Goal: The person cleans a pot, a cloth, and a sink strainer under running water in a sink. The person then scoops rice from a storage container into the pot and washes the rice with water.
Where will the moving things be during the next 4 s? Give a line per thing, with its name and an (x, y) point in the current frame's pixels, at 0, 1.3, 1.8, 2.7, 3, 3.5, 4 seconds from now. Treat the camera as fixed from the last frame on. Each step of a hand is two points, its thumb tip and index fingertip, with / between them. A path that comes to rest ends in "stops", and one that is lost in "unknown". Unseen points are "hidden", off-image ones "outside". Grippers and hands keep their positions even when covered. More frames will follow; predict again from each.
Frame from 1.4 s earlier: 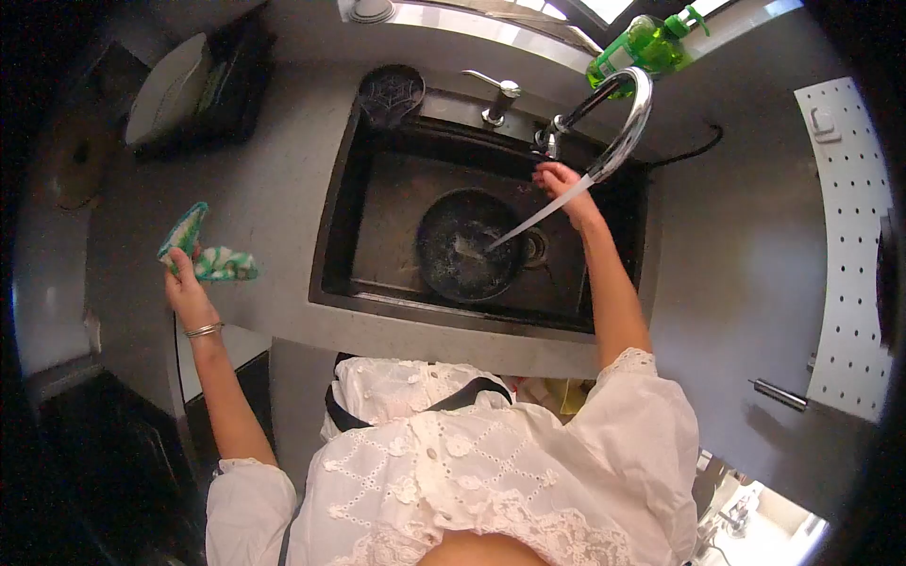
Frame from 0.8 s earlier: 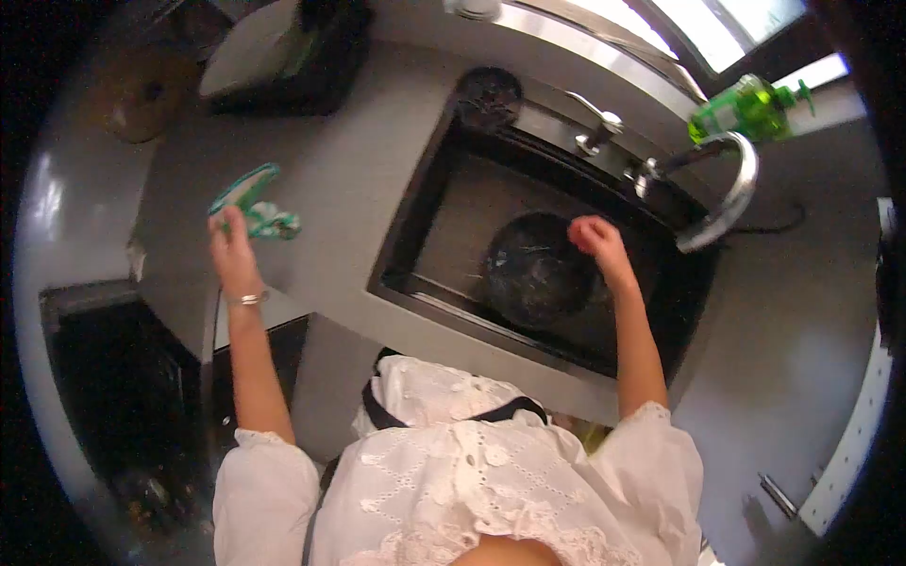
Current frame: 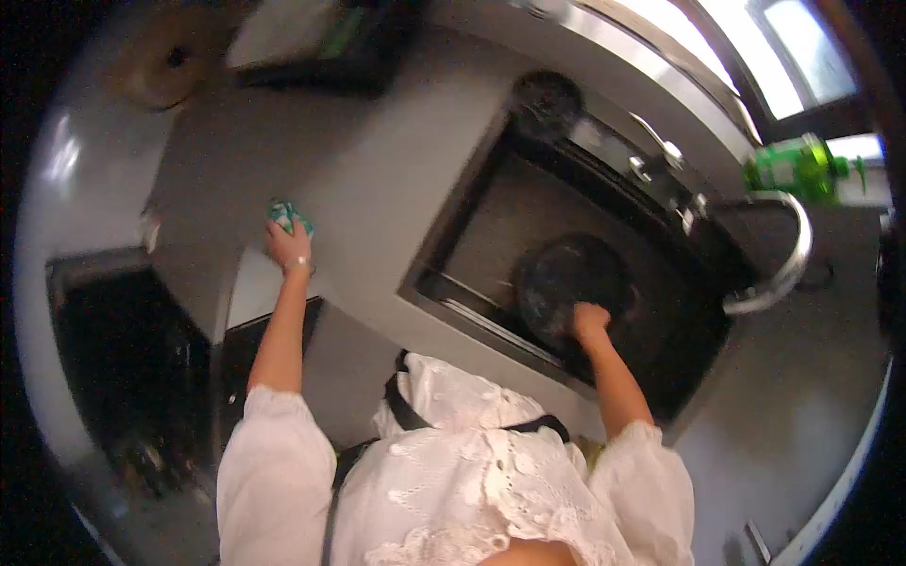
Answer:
black pot: (572, 290) (595, 291) (610, 258) (628, 295) (629, 310) (639, 324) (567, 278)
green and white striped cloth: (290, 218) (385, 196) stops
gray scouring pad: hidden (659, 340) (656, 368) (680, 271) (673, 261) (695, 326) (584, 282)
left hand: (296, 216)/(282, 218) (552, 295)/(532, 270) (536, 255)/(569, 204) (542, 241)/(590, 231) (566, 270)/(607, 261) (577, 282)/(627, 277) (522, 285)/(510, 277)
right hand: (579, 319)/(580, 315) (677, 344)/(669, 331) (673, 372)/(664, 360) (691, 266)/(703, 241) (674, 258)/(675, 229) (703, 322)/(708, 318) (586, 295)/(587, 280)

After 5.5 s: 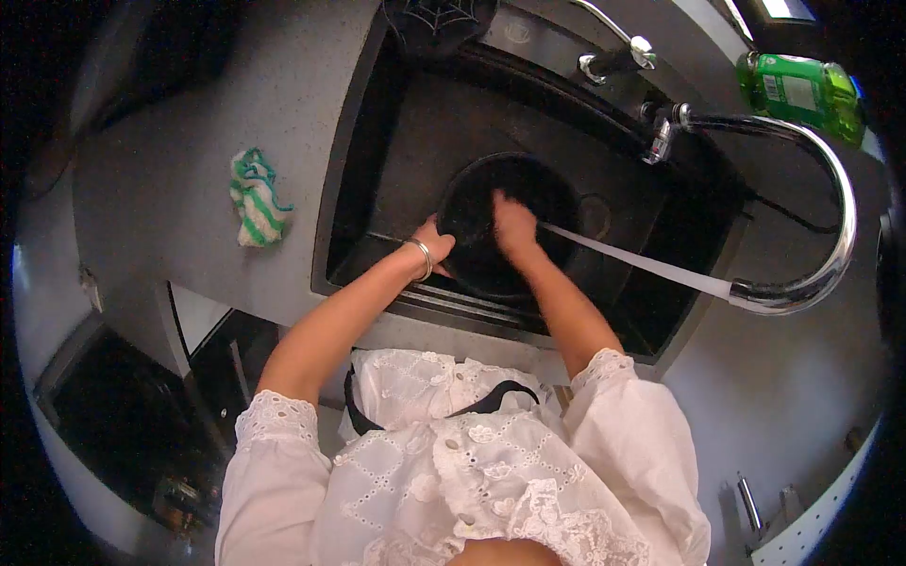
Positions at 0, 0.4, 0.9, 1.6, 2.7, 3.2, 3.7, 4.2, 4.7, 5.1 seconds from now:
gray scouring pad: (503, 200) (466, 225) (517, 232) (526, 244) (517, 178) (529, 177) (546, 214) (487, 227) (512, 241) (535, 268)
left hand: (452, 240)/(447, 217) (449, 237)/(442, 216) (458, 228)/(444, 214) (454, 238)/(441, 207) (461, 256)/(457, 242) (458, 252)/(441, 218) (451, 236)/(450, 187) (464, 236)/(461, 191) (470, 237)/(460, 195) (459, 265)/(477, 256)
right hand: (504, 214)/(499, 196) (466, 236)/(461, 224) (496, 245)/(502, 238) (523, 264)/(520, 258) (525, 169)/(517, 161) (516, 184)/(513, 176) (556, 217)/(553, 210) (471, 246)/(468, 237) (502, 248)/(508, 241) (550, 282)/(543, 275)

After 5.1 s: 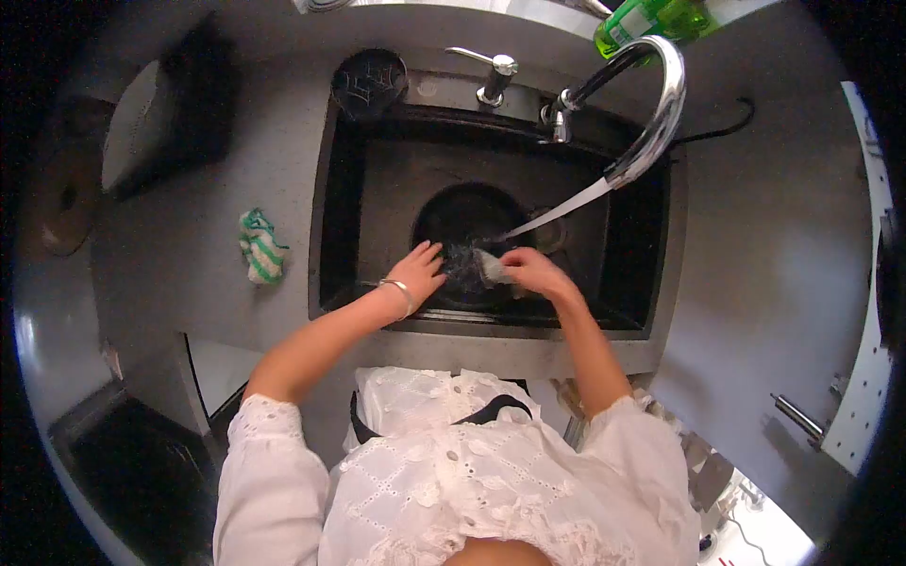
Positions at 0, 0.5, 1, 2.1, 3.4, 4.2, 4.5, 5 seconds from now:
black pot: (470, 241) (468, 255) (548, 263) (478, 226) (479, 242) (480, 249) (492, 243) (496, 246)
gray scouring pad: (491, 266) (615, 305) (638, 318) (627, 285) (449, 273) (504, 245) (507, 238) (491, 209)
left hand: (429, 283)/(443, 273) (466, 269)/(450, 264) (521, 214)/(515, 240) (472, 290)/(458, 282) (436, 266)/(425, 243) (436, 271)/(425, 250) (463, 275)/(445, 255) (385, 297)/(388, 276)
right hand: (506, 273)/(501, 272) (633, 303)/(620, 283) (643, 321)/(642, 301) (631, 287)/(630, 268) (457, 268)/(456, 264) (501, 250)/(497, 243) (513, 226)/(511, 222) (512, 201)/(507, 195)

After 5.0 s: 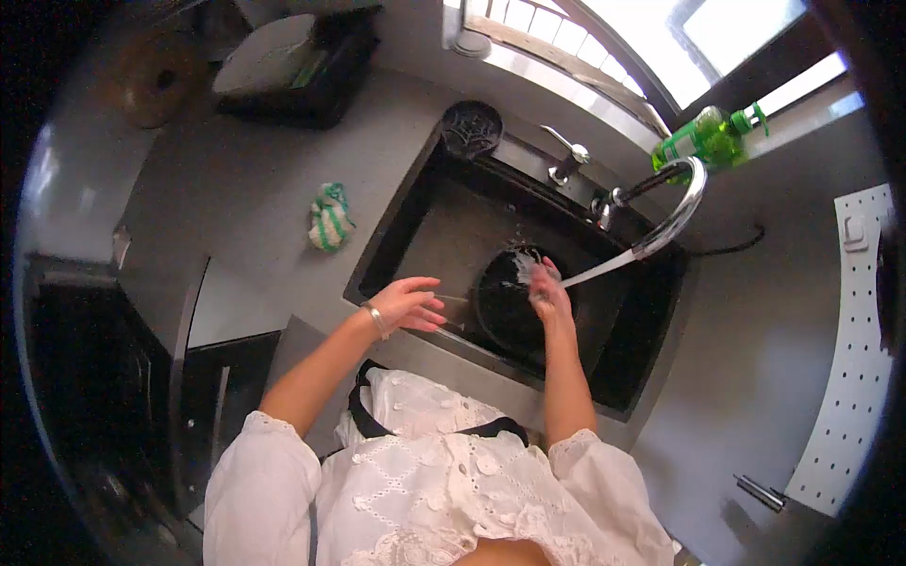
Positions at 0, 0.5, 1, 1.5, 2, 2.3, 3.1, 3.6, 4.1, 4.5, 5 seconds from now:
green and white striped cloth: (330, 218) (330, 218) (349, 174) (356, 234) (323, 250) (375, 211) (290, 283) (322, 281) (579, 392) (565, 361) (550, 271)
gray scouring pad: (529, 267) (524, 309) (521, 330) (507, 314) (539, 330) (538, 314) (409, 130) (398, 121) stops
left hand: (432, 295)/(436, 284) (347, 299)/(346, 282) (344, 192)/(347, 165) (333, 250)/(349, 231) (308, 271)/(310, 243) (355, 227)/(374, 210) (270, 304)/(280, 279) (292, 263)/(303, 267) (371, 273)/(380, 271) (426, 295)/(433, 293) (542, 241)/(552, 259)
right hand: (549, 264)/(546, 259) (537, 278)/(533, 301) (542, 293)/(527, 317) (536, 280)/(516, 303) (565, 301)/(547, 319) (555, 280)/(539, 303) (401, 152)/(421, 154) (321, 321)/(317, 280) (566, 418)/(582, 397) (562, 393)/(578, 378) (554, 298)/(558, 275)

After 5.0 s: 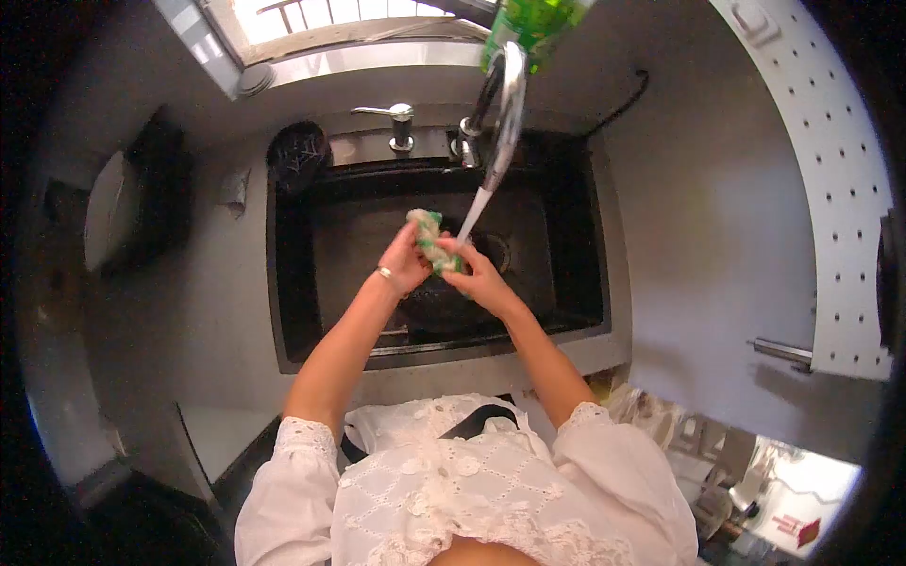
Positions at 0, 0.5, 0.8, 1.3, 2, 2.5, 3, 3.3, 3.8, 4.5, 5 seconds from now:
green and white striped cloth: (436, 242) (434, 243) (437, 244) (446, 241) (450, 264) (456, 267) (450, 277) (451, 257) (446, 268) (460, 272) (285, 288)
left hand: (411, 219)/(435, 227) (425, 250)/(418, 241) (428, 255)/(426, 241) (415, 250)/(417, 236) (419, 235)/(450, 246) (446, 255)/(463, 263) (450, 278)/(456, 277) (456, 263)/(459, 277) (410, 264)/(432, 268) (441, 289)/(440, 281) (270, 327)/(252, 306)
right hand: (446, 271)/(440, 244) (445, 248)/(438, 229) (455, 262)/(452, 243) (455, 244)/(455, 232) (464, 290)/(455, 285) (465, 236)/(466, 221) (422, 246)/(411, 235) (436, 237)/(436, 224) (438, 225)/(389, 220) (428, 232)/(420, 231) (484, 281)/(499, 279)

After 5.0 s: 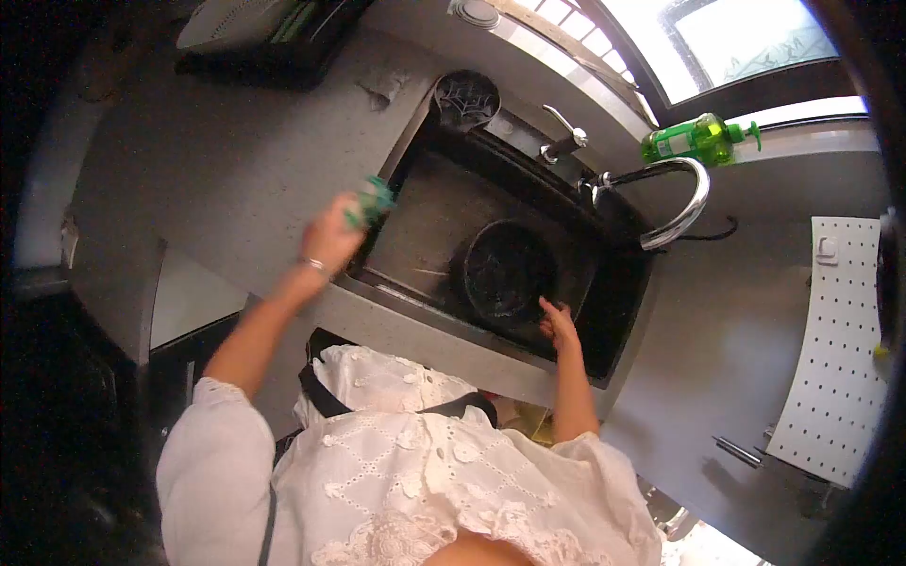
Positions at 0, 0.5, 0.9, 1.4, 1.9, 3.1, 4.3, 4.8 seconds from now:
black pot: (508, 272) (498, 265) (483, 245) (539, 271) (514, 278) (551, 286) (497, 257) (481, 260)
green and white striped cloth: (369, 202) (260, 180) (266, 186) stops
left hand: (361, 232)/(355, 200) (232, 227)/(223, 194) (241, 216)/(240, 188) (261, 211)/(260, 172) (451, 286)/(457, 221) (513, 264)/(550, 236) (462, 273)/(443, 224) (422, 254)/(472, 235)
right hand: (542, 299)/(548, 304) (518, 305)/(519, 301) (507, 295)/(543, 269) (549, 324)/(610, 319) (556, 322)/(590, 293) (628, 248)/(621, 236) (591, 206)/(583, 192) (613, 296)/(607, 283)

